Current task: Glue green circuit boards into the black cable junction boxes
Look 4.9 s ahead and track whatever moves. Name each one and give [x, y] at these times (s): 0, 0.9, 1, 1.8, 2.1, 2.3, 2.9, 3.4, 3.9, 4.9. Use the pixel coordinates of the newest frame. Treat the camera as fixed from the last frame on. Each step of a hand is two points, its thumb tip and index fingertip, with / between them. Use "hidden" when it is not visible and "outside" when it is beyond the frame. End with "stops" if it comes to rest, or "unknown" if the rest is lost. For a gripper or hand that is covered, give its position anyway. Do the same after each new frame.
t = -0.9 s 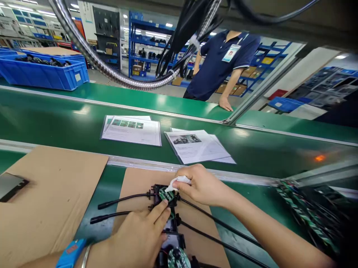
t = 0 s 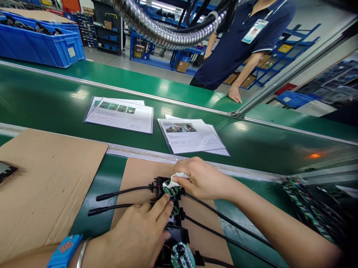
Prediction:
white glue tube: [178, 178] [183, 178] [182, 178] [175, 194] [173, 196] [177, 201] [185, 207] [191, 204] [183, 260] outside
black junction box with circuit board: [174, 212] [174, 212] [174, 212] [168, 210] [167, 211] [166, 211] [166, 211] [166, 210] stops
black junction box with circuit board: [179, 247] [179, 247] [179, 247] [179, 247] [179, 247] [179, 247] [179, 247] [179, 247] [174, 254] [175, 254]
left hand: [164, 232]/[172, 203] [164, 233]/[173, 204] [164, 231]/[173, 204] [155, 252]/[173, 228] [158, 252]/[172, 233] [159, 254]/[171, 235] [154, 258]/[169, 235] [153, 261]/[171, 237] outside outside
right hand: [174, 177]/[184, 184] [179, 178]/[189, 185] [179, 176]/[188, 184] [173, 193]/[184, 204] [171, 196]/[183, 205] [176, 200]/[188, 210] [184, 203]/[196, 216] [189, 204]/[195, 215] [191, 260]/outside [203, 267]/outside

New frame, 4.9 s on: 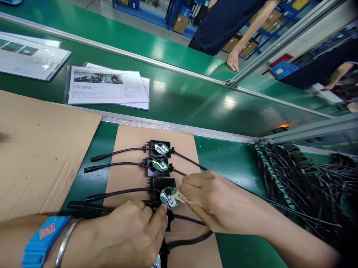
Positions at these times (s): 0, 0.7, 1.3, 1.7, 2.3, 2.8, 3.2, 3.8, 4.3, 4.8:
white glue tube: [183, 198] [199, 217] [160, 223] [160, 225] [173, 242] [175, 234] [175, 221] outside outside outside
black junction box with circuit board: [168, 219] [155, 223] [147, 226] [149, 223] [151, 220] [151, 219] [153, 216] stops
black junction box with circuit board: [159, 258] [159, 258] [159, 258] [159, 258] [159, 258] [159, 258] [150, 250] [150, 246] stops
right hand: [188, 197]/[197, 211] [188, 217]/[191, 213] [152, 224]/[157, 221] [151, 227]/[159, 224] [164, 240]/[178, 245] [166, 229]/[178, 234] [169, 219]/[174, 220] outside outside outside

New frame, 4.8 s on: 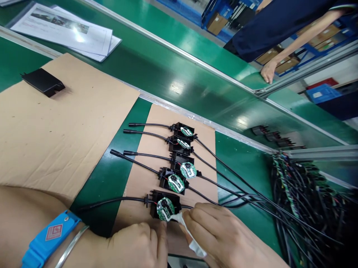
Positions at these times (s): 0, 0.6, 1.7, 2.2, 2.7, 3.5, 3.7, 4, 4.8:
white glue tube: [188, 232] [183, 216] [226, 208] [237, 164] [242, 144] stops
black junction box with circuit board: [165, 206] [165, 207] [165, 205] [161, 202] [158, 199] [161, 200] [159, 200] [158, 197] [156, 196]
right hand: [194, 229]/[191, 241] [185, 213]/[184, 221] [213, 205]/[214, 195] unknown

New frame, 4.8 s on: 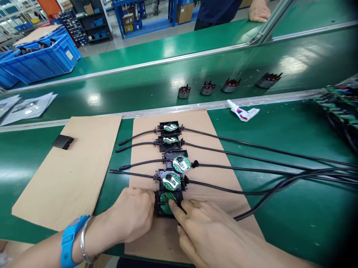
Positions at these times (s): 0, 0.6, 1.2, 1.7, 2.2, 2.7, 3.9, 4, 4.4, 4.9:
black junction box with circuit board: [168, 203] [170, 203] [172, 207] [175, 207] [174, 206] [173, 215] [172, 224] stops
left hand: [148, 204]/[145, 213] [147, 223]/[162, 200] [160, 223]/[169, 221] [167, 227]/[181, 208] [172, 233]/[180, 208] [173, 237]/[183, 219] [156, 184]/[160, 187] [156, 184]/[160, 186] [154, 185]/[160, 192] [153, 188]/[157, 197]
right hand: [183, 227]/[169, 205] [185, 229]/[170, 205] [195, 215]/[194, 227] [197, 218]/[186, 216] [194, 211]/[191, 220] [198, 216]/[190, 223] [194, 204]/[175, 191] [189, 206]/[173, 188] [184, 203]/[172, 189] [183, 200]/[174, 193]

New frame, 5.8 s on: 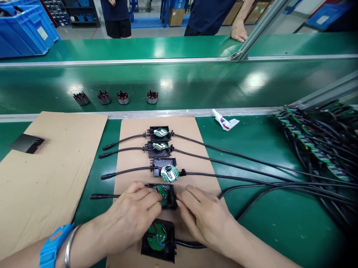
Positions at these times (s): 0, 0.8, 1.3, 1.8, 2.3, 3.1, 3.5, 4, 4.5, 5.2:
black junction box with circuit board: [163, 197] [165, 196] [163, 206] stops
left hand: [154, 209]/[162, 210] [153, 217]/[174, 196] [147, 194]/[163, 182] [148, 169]/[153, 170] [149, 164]/[154, 168] [148, 171]/[153, 172] [147, 173]/[161, 163] [159, 176]/[165, 180] [156, 183]/[173, 170] [161, 188]/[174, 175]
right hand: [184, 202]/[182, 211] [185, 199]/[178, 200] [192, 190]/[183, 186] [201, 181]/[189, 181] [182, 177]/[171, 174] [176, 182]/[168, 174] [178, 182]/[170, 177] [186, 176]/[185, 178] [183, 171]/[182, 177] [184, 171]/[180, 178]

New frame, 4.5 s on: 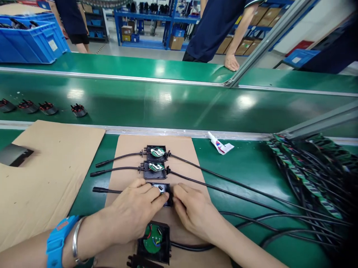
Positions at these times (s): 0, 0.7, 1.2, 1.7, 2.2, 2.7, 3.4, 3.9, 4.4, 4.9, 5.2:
black junction box with circuit board: [155, 170] [155, 170] [155, 171] [155, 170] [153, 169] [154, 169] [154, 179] [155, 182] [154, 183] [150, 184] [150, 184]
black junction box with circuit board: [161, 194] [161, 193] [154, 210] stops
left hand: [148, 211]/[168, 196] [153, 217]/[168, 202] [135, 170]/[136, 170] [141, 168]/[143, 167] [140, 166]/[140, 173] [138, 165]/[137, 166] [134, 184]/[147, 172] [147, 190]/[152, 193] [142, 193]/[160, 186] [140, 165]/[150, 160] [138, 154]/[137, 156]
right hand: [178, 198]/[176, 205] [179, 198]/[175, 206] [178, 177]/[173, 174] [171, 176]/[167, 177] [162, 182]/[155, 173] [162, 183]/[158, 180] [166, 192]/[159, 187] [171, 193]/[169, 197] [171, 185]/[166, 190] [177, 166]/[172, 164] [183, 161]/[177, 158]

